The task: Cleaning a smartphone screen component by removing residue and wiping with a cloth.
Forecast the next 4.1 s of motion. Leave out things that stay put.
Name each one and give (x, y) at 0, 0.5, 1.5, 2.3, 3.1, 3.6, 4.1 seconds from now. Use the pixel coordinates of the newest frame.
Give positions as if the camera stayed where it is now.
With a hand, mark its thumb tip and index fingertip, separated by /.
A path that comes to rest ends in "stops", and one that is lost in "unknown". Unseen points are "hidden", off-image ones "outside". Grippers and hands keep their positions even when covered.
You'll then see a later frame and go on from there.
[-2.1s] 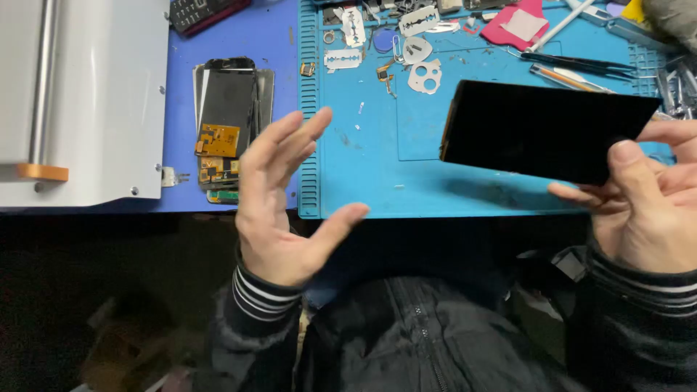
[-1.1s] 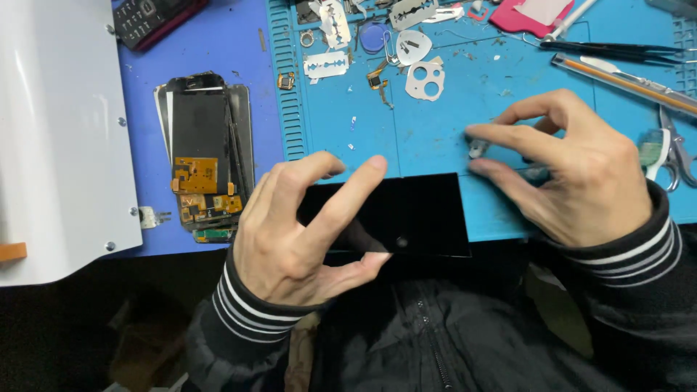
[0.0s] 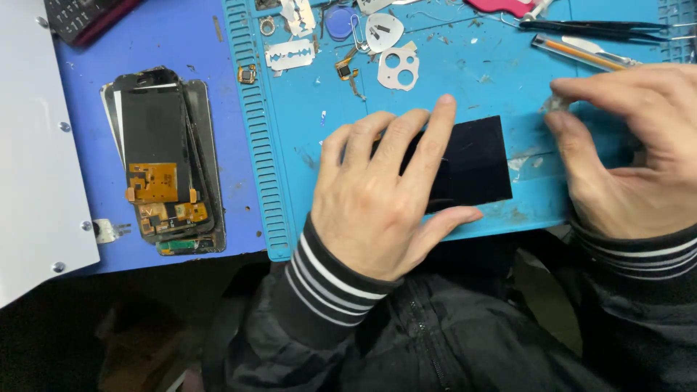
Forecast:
black phone display panel: (441, 167) (425, 160) (417, 153) (421, 153) stops
small whitish wad of adhesive residue: (555, 105) (511, 147) (474, 123) (483, 135) (489, 132) (493, 130) (488, 126)
left hand: (486, 208)/(444, 101) (476, 192)/(441, 116) (472, 194)/(431, 109) (472, 193)/(434, 110) (465, 194)/(440, 107) (478, 188)/(440, 110) (476, 184)/(442, 110)
right hand: (556, 98)/(568, 83) (521, 147)/(531, 138) (476, 172)/(489, 119) (512, 191)/(536, 143) (453, 172)/(488, 92) (474, 200)/(501, 142) (496, 179)/(496, 122)

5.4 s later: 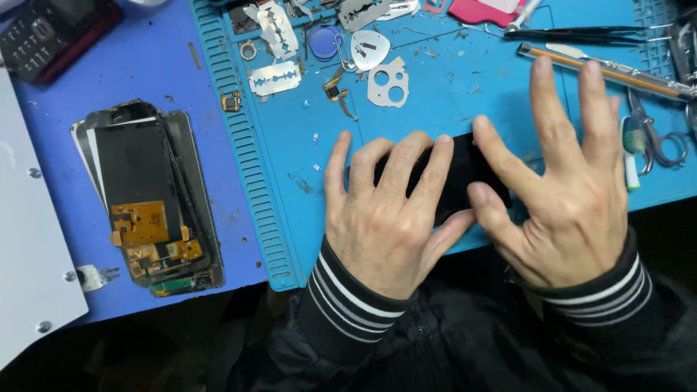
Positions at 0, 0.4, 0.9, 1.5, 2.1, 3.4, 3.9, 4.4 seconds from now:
small whitish wad of adhesive residue: hidden (480, 156) (483, 158) (485, 160) (482, 153) (473, 144) (462, 138) (463, 140)
left hand: (480, 206)/(441, 141) (486, 210)/(444, 142) (472, 216)/(436, 131) (479, 213)/(432, 134) (481, 210)/(430, 129) (476, 214)/(438, 155) stops
right hand: (478, 197)/(477, 132) (501, 211)/(485, 160) (471, 193)/(462, 135) (486, 217)/(472, 162) (487, 213)/(470, 155) (486, 144)/(479, 136) (481, 163)/(466, 133) (486, 159)/(470, 141)

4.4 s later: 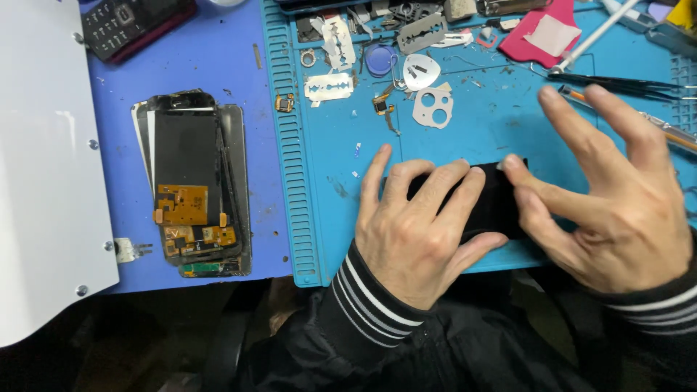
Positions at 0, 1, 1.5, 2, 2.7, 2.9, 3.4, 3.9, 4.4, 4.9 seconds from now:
small whitish wad of adhesive residue: (502, 166) (516, 168) (516, 182) (493, 179) (484, 181) (482, 181) (476, 183) (481, 190) (493, 201) (476, 179)
left hand: (507, 235)/(477, 173) (513, 233)/(476, 175) (517, 235)/(478, 176) (503, 236)/(480, 156) (504, 224)/(476, 142) (508, 226)/(476, 137) (512, 210)/(463, 124) (509, 229)/(459, 127) (531, 304)/(499, 268) (500, 259)/(505, 243)
right hand: (523, 186)/(508, 167) (535, 192)/(517, 177) (524, 178)/(531, 174) (507, 208)/(502, 169) (503, 201)/(485, 169) (499, 191)/(475, 163) (499, 199)/(485, 179) (512, 215)/(491, 188) (509, 199)/(506, 190) (490, 173)/(483, 172)

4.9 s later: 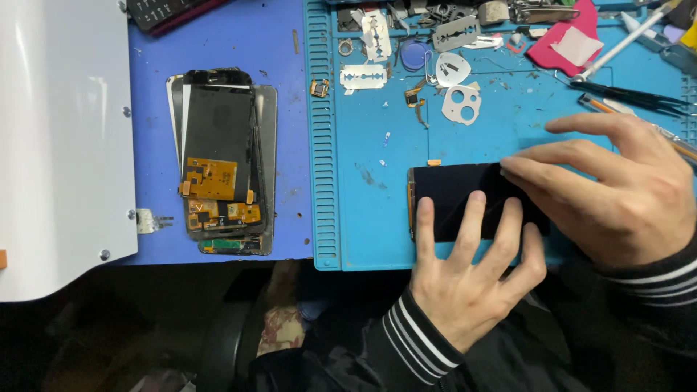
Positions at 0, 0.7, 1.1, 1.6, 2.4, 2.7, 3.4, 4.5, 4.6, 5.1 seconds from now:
small whitish wad of adhesive residue: (503, 169) hidden hidden hidden (532, 166) (516, 164) (497, 164) (510, 178) (512, 180) (488, 174)
left hand: (525, 248)/(530, 233) (528, 242)/(521, 240) (524, 242)/(520, 244) (525, 239)/(521, 242) (524, 232)/(528, 233) (529, 232)/(527, 230) (528, 239)/(523, 240) (529, 237)/(529, 231) (530, 235)/(527, 233) (535, 244)/(525, 241)
right hand: (519, 164)/(511, 162) (528, 228)/(499, 162) (499, 218)/(469, 151) (505, 212)/(483, 149) (535, 159)/(536, 154) (539, 182)/(521, 165) (520, 183)/(505, 160) (530, 206)/(518, 178) (547, 222)/(519, 177) (515, 209)/(493, 167)

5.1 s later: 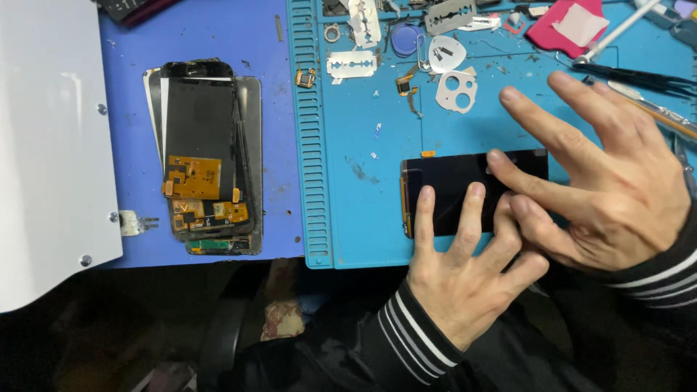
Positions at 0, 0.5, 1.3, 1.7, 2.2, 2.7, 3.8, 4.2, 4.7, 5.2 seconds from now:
small whitish wad of adhesive residue: (489, 168) (486, 166) (481, 164) hidden hidden hidden hidden hidden hidden (465, 165)
left hand: (538, 242)/(528, 238) (543, 249)/(529, 240) (533, 242)/(525, 236) (538, 245)/(525, 245) (541, 248)/(537, 239) (540, 248)/(539, 239) (532, 244)/(522, 245) (538, 245)/(530, 239) (523, 241)/(523, 236) (520, 245)/(524, 235)
right hand: (517, 205)/(494, 161) (528, 205)/(492, 167) (523, 195)/(491, 158) (494, 188)/(461, 150) (476, 195)/(445, 159) (470, 202)/(436, 160) (491, 187)/(459, 152) (525, 200)/(490, 161) (512, 167)/(496, 156) (492, 166)/(480, 157)

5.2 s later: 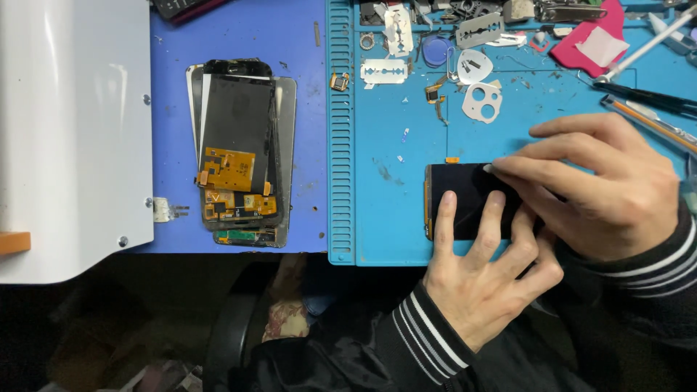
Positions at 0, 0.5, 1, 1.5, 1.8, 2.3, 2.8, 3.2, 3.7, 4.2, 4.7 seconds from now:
left hand: (539, 246)/(544, 238) (554, 248)/(543, 252) (555, 250)/(549, 252) (557, 249)/(552, 251) (554, 249)/(548, 249) (542, 248)/(547, 237) (544, 251)/(551, 243) (540, 247)/(540, 249) (556, 253)/(552, 262) (550, 251)/(547, 250) (547, 250)/(548, 249)
right hand: (514, 170)/(503, 160) (505, 193)/(483, 160) (495, 193)/(466, 163) (493, 190)/(465, 165) (495, 190)/(466, 164) (503, 164)/(491, 157) (563, 149)/(484, 167) (533, 149)/(461, 154) (521, 154)/(451, 155) (528, 157)/(463, 157) (539, 162)/(475, 168)

